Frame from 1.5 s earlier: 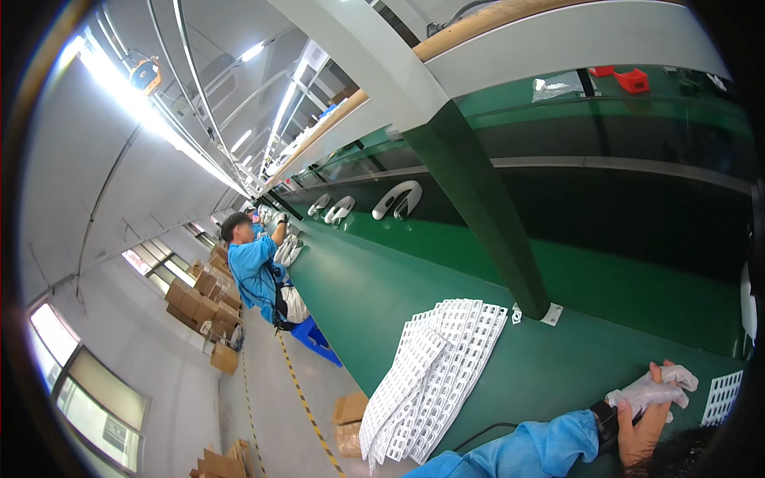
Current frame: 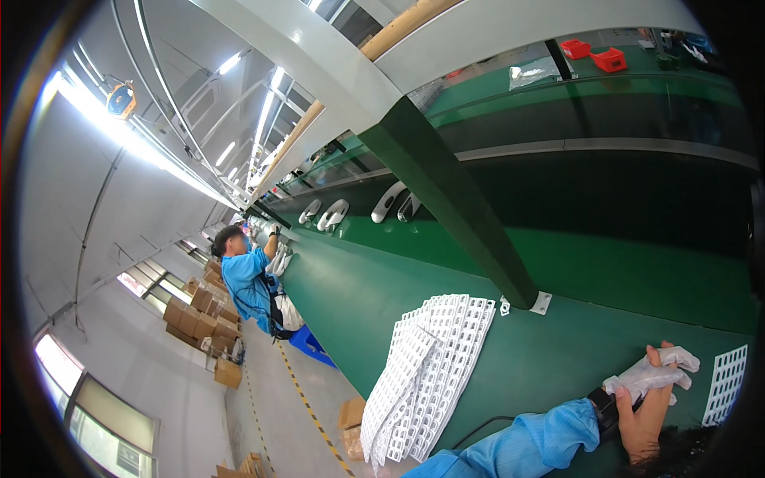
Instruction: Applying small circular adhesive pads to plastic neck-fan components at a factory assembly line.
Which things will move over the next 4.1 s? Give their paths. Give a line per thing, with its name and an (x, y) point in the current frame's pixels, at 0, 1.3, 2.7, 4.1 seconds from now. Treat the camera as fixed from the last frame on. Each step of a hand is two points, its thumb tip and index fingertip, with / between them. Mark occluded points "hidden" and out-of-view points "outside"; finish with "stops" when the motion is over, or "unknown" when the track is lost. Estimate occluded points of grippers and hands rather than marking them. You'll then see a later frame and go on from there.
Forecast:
right hand: (626, 394)/(655, 353) (610, 395)/(644, 354) stops

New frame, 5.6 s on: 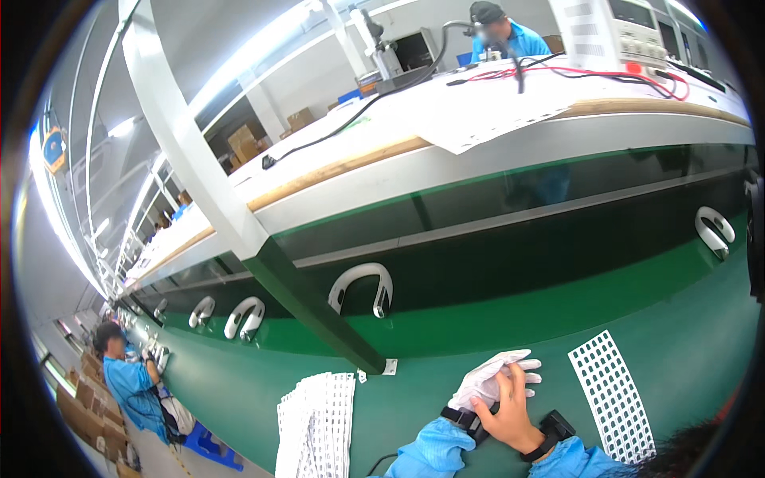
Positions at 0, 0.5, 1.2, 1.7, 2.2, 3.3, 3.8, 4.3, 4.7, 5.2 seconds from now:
white U-shaped neck fan: (361, 283) (360, 286) (494, 264) (513, 317) (568, 353) (534, 388) (538, 389) stops
small adhesive pad: hidden hidden hidden hidden hidden hidden hidden hidden (587, 385) (545, 402)
left hand: (492, 353)/(526, 351) (391, 295)/(383, 290) (455, 302)/(454, 296) (491, 318)/(468, 319) (535, 366)/(521, 349) (530, 378)/(538, 384) (537, 386)/(539, 377) (534, 383)/(538, 375) (543, 385)/(548, 374) (551, 376)/(556, 369)
right hand: (474, 402)/(496, 371) (457, 405)/(456, 398) (468, 396)/(469, 391) (592, 360)/(591, 350) (589, 364)/(593, 358) (589, 363)/(594, 355) (590, 364)/(596, 355) (596, 355)/(598, 347) (588, 391)/(590, 381) (547, 409)/(552, 400)

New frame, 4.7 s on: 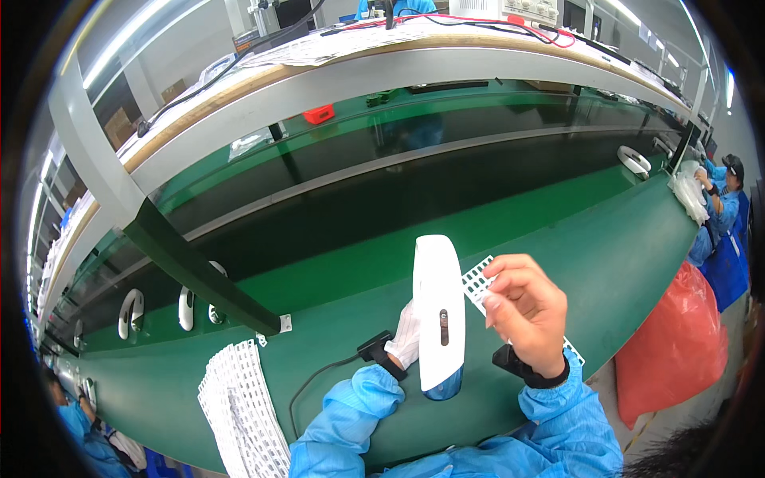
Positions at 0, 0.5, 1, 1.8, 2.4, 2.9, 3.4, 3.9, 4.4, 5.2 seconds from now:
white U-shaped neck fan: (439, 311) (437, 310) (443, 309) (445, 307) (451, 307) (458, 263) (445, 201) (470, 211) stops
white U-shaped neck fan: (197, 299) (197, 299) (197, 299) (197, 299) (197, 299) (197, 299) (197, 299) (311, 251) (363, 222) (343, 270)
small adhesive pad: (486, 294) (448, 316) (452, 329) (452, 332) (458, 341) hidden hidden hidden hidden hidden
left hand: (443, 313)/(445, 303) (448, 302)/(452, 295) (452, 308)/(453, 302) (454, 316)/(451, 302) (446, 306)/(450, 298) (438, 298)/(424, 287) (364, 246)/(362, 262) (331, 257)/(320, 258) (352, 252)/(348, 248) (395, 278)/(390, 265)
right hand: (489, 300)/(488, 289) (452, 323)/(454, 313) (456, 323)/(459, 314) (455, 328)/(460, 320) (468, 325)/(475, 291) (517, 284)/(522, 261) (520, 275)/(517, 270) (494, 300)/(494, 289) stops

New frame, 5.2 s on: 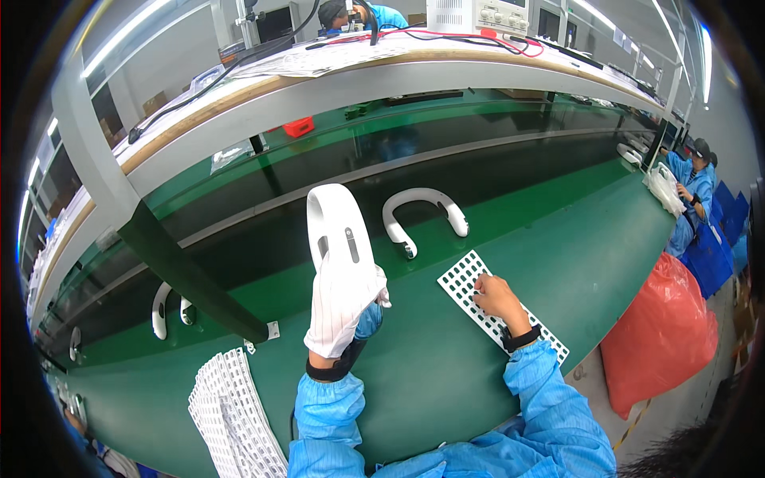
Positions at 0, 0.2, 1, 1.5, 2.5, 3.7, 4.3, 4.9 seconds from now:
white U-shaped neck fan: (341, 243) (346, 242) (356, 241) (371, 246) (387, 259) (384, 265) (383, 262) (368, 224)
small adhesive pad: hidden hidden hidden (464, 267) (402, 298) (395, 304) hidden hidden
left hand: (379, 274)/(373, 264) (383, 275)/(374, 262) (386, 279)/(377, 266) (408, 297)/(393, 273) (424, 326)/(429, 302) (416, 338)/(419, 316) (415, 330)/(406, 287) (378, 244)/(370, 241)
right hand: (478, 296)/(479, 287) (477, 296)/(478, 287) (478, 291)/(475, 288) (467, 272)/(463, 270) (408, 299)/(408, 290) (397, 297)/(401, 286) (405, 279)/(416, 242) (506, 293)/(509, 283)

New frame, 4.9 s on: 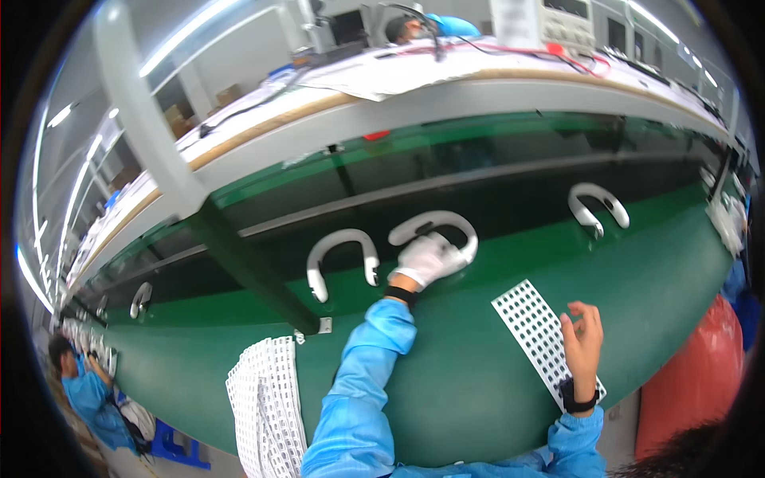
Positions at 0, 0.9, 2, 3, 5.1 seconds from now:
white U-shaped neck fan: (438, 233) (577, 206) stops
white U-shaped neck fan: (342, 256) (374, 242) (449, 274) (485, 296) (490, 303)
small adhesive pad: hidden hidden hidden (493, 317) (483, 331)
left hand: (445, 254)/(438, 250) (397, 274)/(394, 256) (465, 327)/(460, 304) (493, 366)/(493, 340) (488, 369)/(499, 344)
right hand: (565, 317)/(569, 307) (538, 328)/(540, 323) (535, 328)/(539, 320) (501, 313)/(502, 305) (504, 327)/(497, 300)

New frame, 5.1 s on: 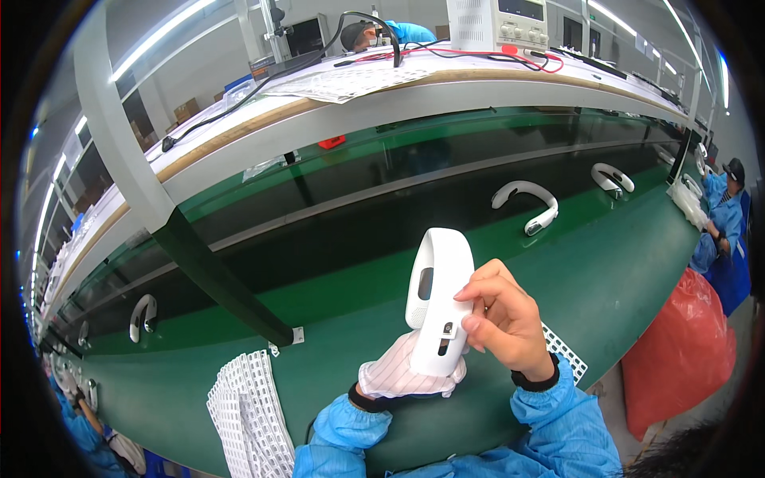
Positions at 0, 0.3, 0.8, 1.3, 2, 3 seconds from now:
white U-shaped neck fan: (441, 298) (469, 294) (516, 289) (381, 236) (442, 241) (442, 241)
left hand: (458, 364)/(465, 339) (460, 367)/(465, 346) (449, 359)/(449, 333) (361, 279)/(363, 272) (439, 338)/(436, 336) (437, 339)/(434, 335)
right hand: (465, 321)/(456, 296) (462, 321)/(459, 292) (448, 324)/(449, 297) (426, 326)/(427, 305) (407, 362)/(402, 349) (410, 364)/(402, 349)

